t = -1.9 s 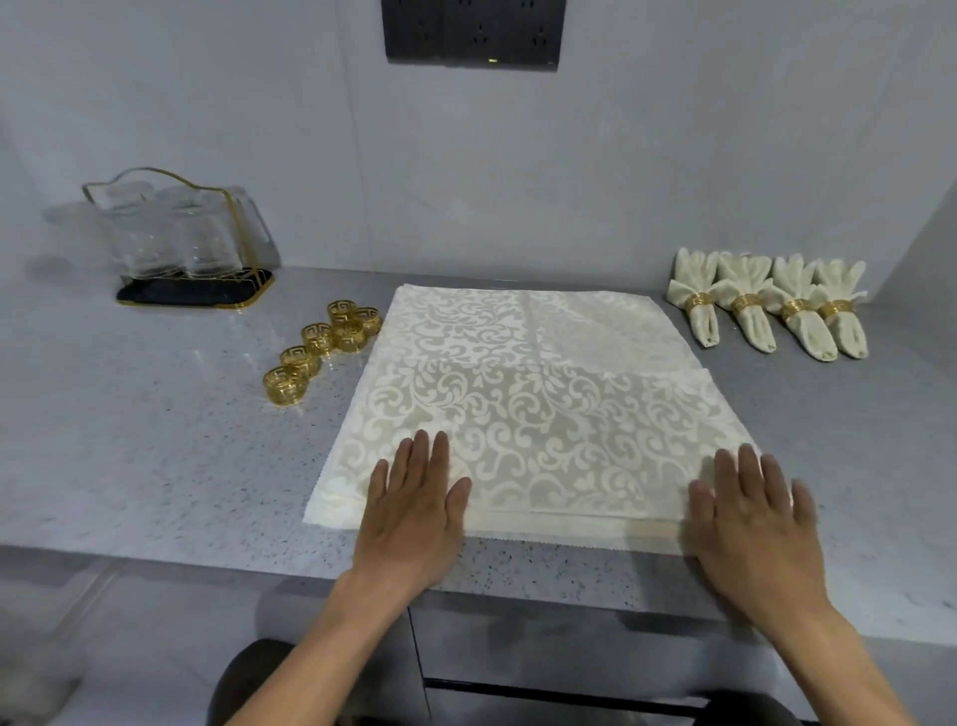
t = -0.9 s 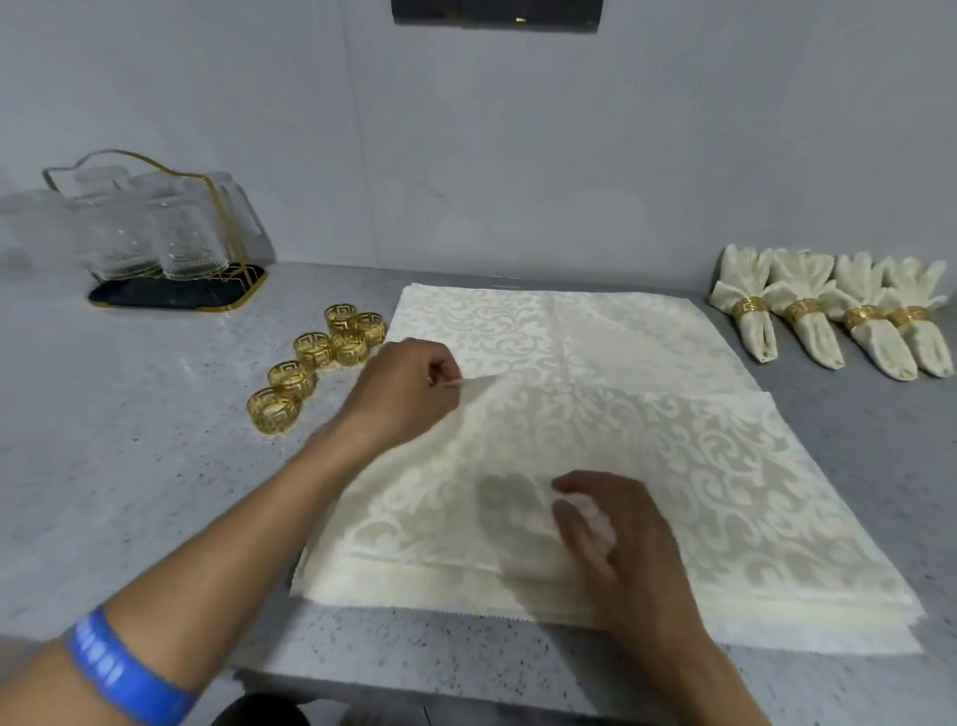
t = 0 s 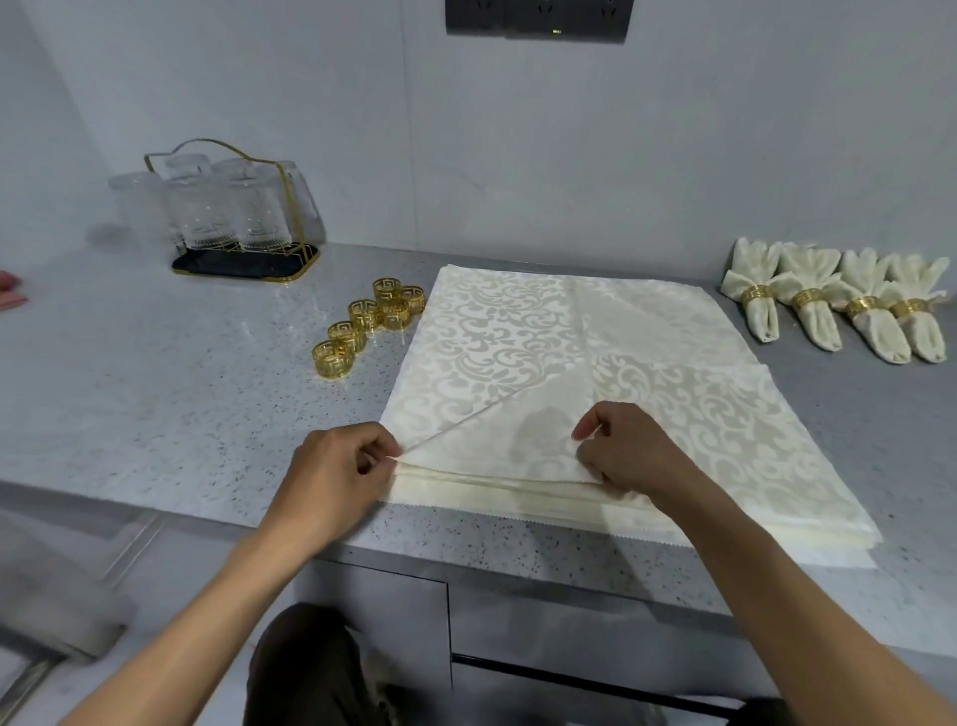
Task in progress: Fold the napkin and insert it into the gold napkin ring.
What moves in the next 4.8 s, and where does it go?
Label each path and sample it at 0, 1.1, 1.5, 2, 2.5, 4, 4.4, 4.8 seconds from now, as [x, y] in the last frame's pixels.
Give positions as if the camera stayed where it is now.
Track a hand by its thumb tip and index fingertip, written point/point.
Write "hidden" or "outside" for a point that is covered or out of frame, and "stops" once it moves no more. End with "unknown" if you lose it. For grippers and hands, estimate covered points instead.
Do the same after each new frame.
cream patterned cloth napkin: [598, 427] [604, 430] [612, 419] [612, 419] [620, 414] [607, 431] [636, 447] [627, 444]
left hand: [392, 466]/[400, 459] [537, 424]/[524, 388] [557, 451]/[531, 393] [569, 452]/[536, 388] [570, 443]/[541, 386] [583, 501]/[618, 494] [625, 519]/[650, 508] [626, 527]/[643, 514]
right hand: [593, 453]/[576, 444] [577, 461]/[578, 455] [545, 378]/[566, 350] [701, 374]/[703, 342] [742, 386]/[775, 392] [621, 384]/[630, 360] [743, 457]/[743, 428] [702, 488]/[693, 457]

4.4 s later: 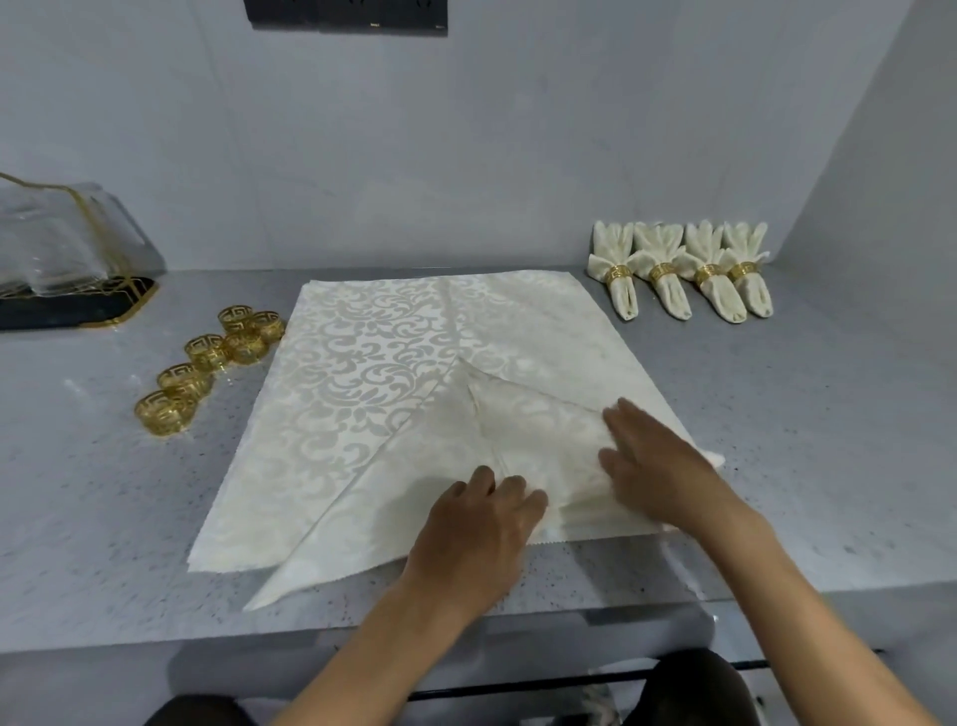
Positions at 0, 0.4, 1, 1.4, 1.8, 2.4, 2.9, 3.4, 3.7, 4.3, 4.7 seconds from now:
cream patterned cloth napkin: [493, 457] [487, 454] [472, 442] [473, 451] [476, 454] [486, 439] [487, 443] [489, 443] [491, 446] [489, 452] [480, 437]
left hand: [500, 529]/[525, 510] [503, 536]/[518, 519] [483, 494]/[491, 488] [362, 469]/[382, 480] [360, 462]/[385, 465] [399, 432]/[395, 438] [403, 425]/[394, 418] [518, 510]/[515, 488] [498, 510]/[488, 522] [488, 519]/[478, 531] [489, 514]/[473, 539]
right hand: [605, 441]/[605, 410] [574, 479]/[564, 448] [501, 472]/[496, 488] [490, 497]/[488, 501] [484, 504]/[484, 520] [485, 475]/[506, 489] [494, 475]/[505, 493] [619, 413]/[619, 405] [648, 457]/[675, 464] [654, 490]/[648, 475] [534, 376]/[553, 387]

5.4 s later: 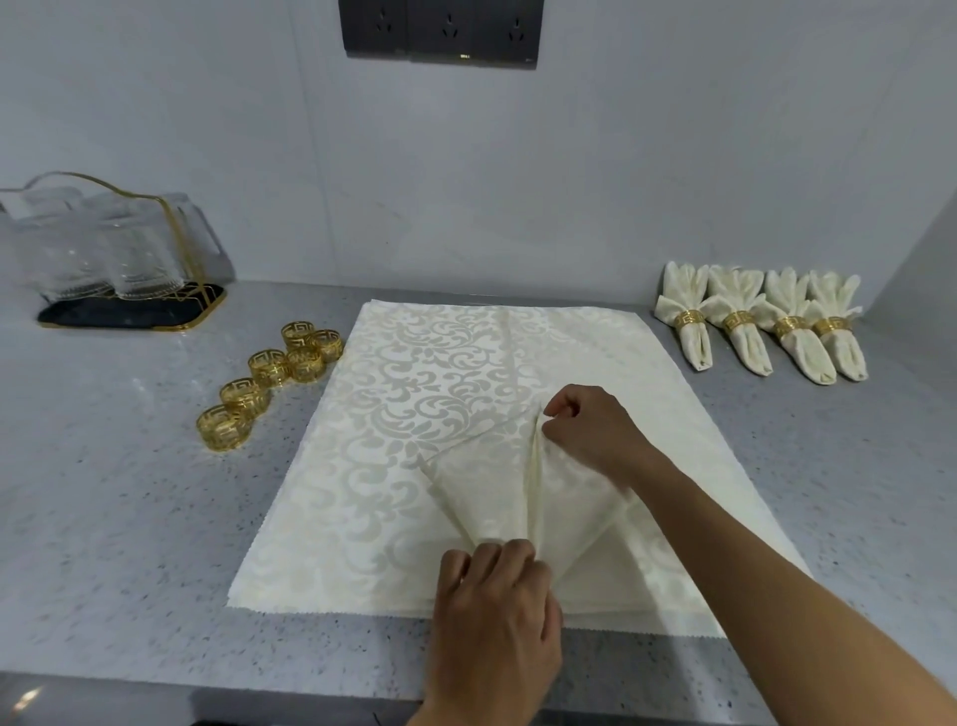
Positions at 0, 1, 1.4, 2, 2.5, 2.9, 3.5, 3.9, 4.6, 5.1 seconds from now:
cream patterned cloth napkin: [526, 482] [542, 499] [537, 500] [539, 502] [539, 502] [538, 497] [548, 484] [546, 484] [509, 549] [521, 554]
left hand: [543, 597]/[543, 601] [485, 538]/[493, 510] [491, 515]/[493, 506] [537, 479]/[543, 436] [505, 588]/[508, 545] [478, 558]/[506, 544] [505, 485]/[492, 486] [507, 486]/[502, 498] [521, 542]/[494, 546] [505, 535]/[513, 514]
right hand: [550, 429]/[546, 420] [585, 497]/[584, 481] [556, 535]/[580, 510] [552, 482]/[575, 436] [566, 534]/[577, 468] [565, 532]/[575, 467] [588, 523]/[602, 542] [601, 548]/[608, 557] [544, 622]/[521, 599] [585, 609]/[557, 591]

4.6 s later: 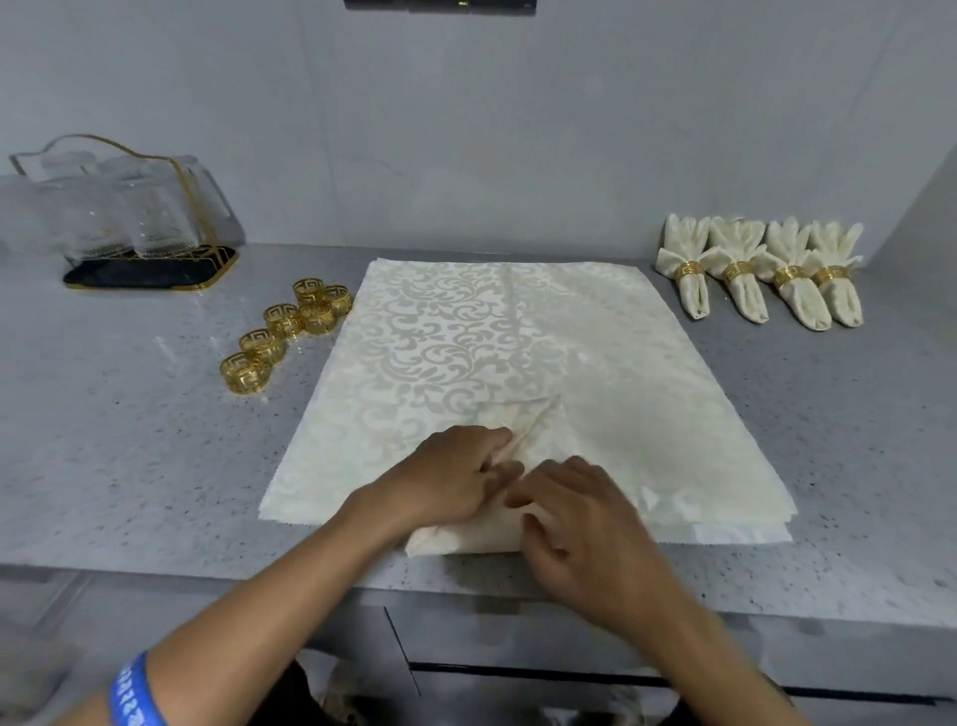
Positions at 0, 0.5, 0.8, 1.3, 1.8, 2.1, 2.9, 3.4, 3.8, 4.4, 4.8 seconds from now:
cream patterned cloth napkin: [508, 472] [519, 476] [515, 467] [518, 469] [501, 469] [505, 471] [530, 479] [516, 475] [517, 469] [527, 458] [513, 467]
left hand: [519, 465]/[495, 471] [505, 458]/[512, 441] [506, 455]/[501, 473] [504, 472]/[522, 470] [490, 459]/[519, 463] [504, 470]/[515, 449] [501, 475]/[512, 464] [491, 489]/[499, 473] [478, 491]/[482, 472] [489, 477]/[471, 483] [496, 463]/[491, 456]
right hand: [538, 526]/[518, 508] [576, 518]/[552, 505] [545, 453]/[539, 429] [529, 423]/[548, 426] [455, 549]/[450, 542] [493, 537]/[518, 543] [577, 477]/[573, 473] [555, 482]/[553, 482] [569, 487]/[565, 488] [598, 491]/[593, 490] [588, 441]/[590, 445]

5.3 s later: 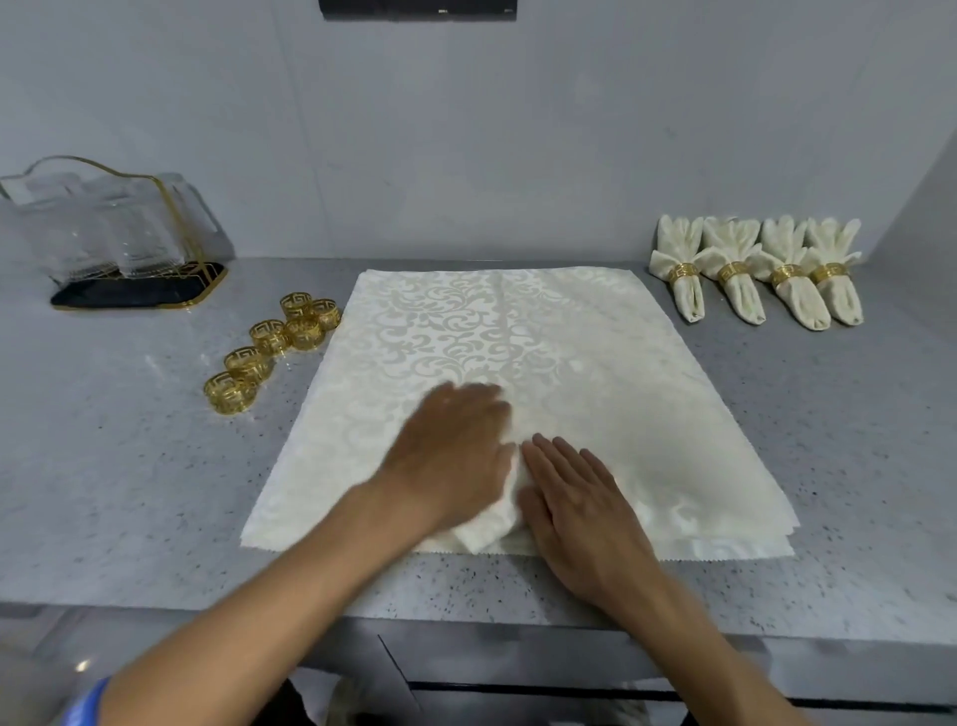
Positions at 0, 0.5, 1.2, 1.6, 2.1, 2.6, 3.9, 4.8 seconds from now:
cream patterned cloth napkin: [505, 486] [503, 497] [520, 486] [512, 465] [524, 457] [488, 463] [519, 468] [528, 460]
gold napkin ring: [230, 392] [230, 392] [230, 392] [230, 392] [230, 392] [230, 392] [526, 432] [585, 414]
left hand: [509, 437]/[501, 406] [513, 498]/[518, 434] [507, 527]/[496, 480] [486, 478]/[478, 482] [482, 449]/[481, 415] [484, 457]/[475, 446] [492, 466]/[502, 462] [481, 479]/[477, 467]
right hand: [528, 486]/[521, 434] [525, 503]/[519, 447] [570, 498]/[553, 491] [569, 465]/[546, 463] [593, 471]/[587, 464] [506, 507]/[495, 447] [533, 472]/[525, 441] [590, 430]/[588, 433]

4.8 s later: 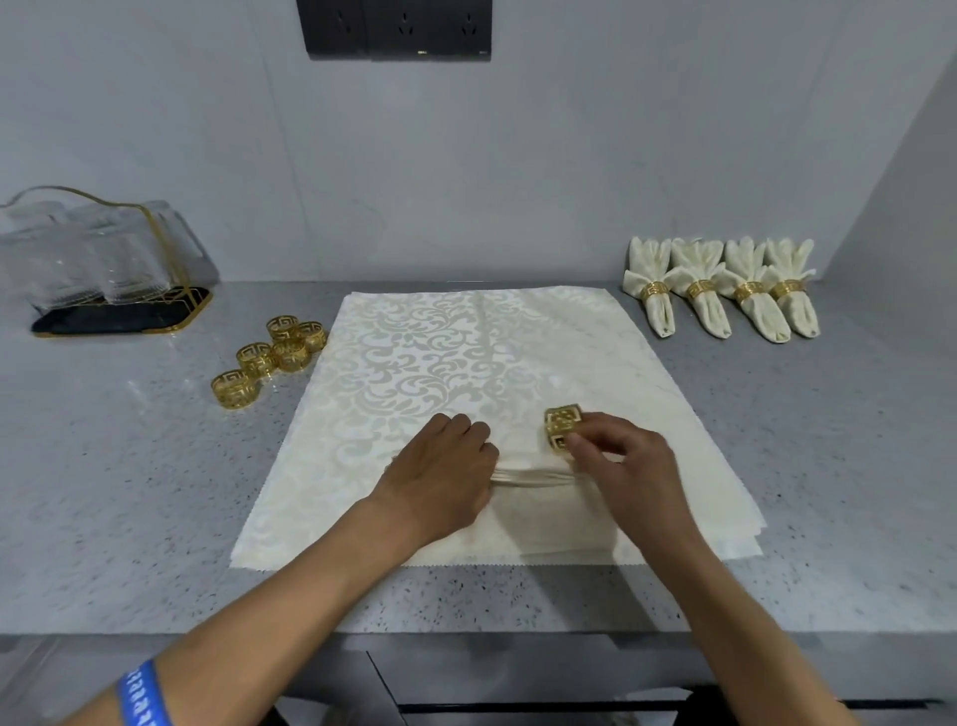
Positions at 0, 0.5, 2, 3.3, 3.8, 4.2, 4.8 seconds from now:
cream patterned cloth napkin: [511, 473] [524, 456] [520, 476] [531, 487] [529, 484] [531, 465] [542, 437]
gold napkin ring: [564, 427] [632, 474] hidden [530, 484] [528, 486] [531, 462] [550, 451]
left hand: [468, 493]/[463, 482] [477, 454]/[475, 458] [482, 476]/[534, 484] [489, 494]/[487, 500] [474, 413]/[514, 385] [481, 497]/[468, 473] [534, 500]/[544, 475]
right hand: [569, 442]/[567, 445] [632, 505]/[636, 456] [559, 528]/[570, 542] [574, 496]/[579, 509] [575, 409]/[553, 398] [589, 452]/[613, 458] [543, 474]/[577, 497]

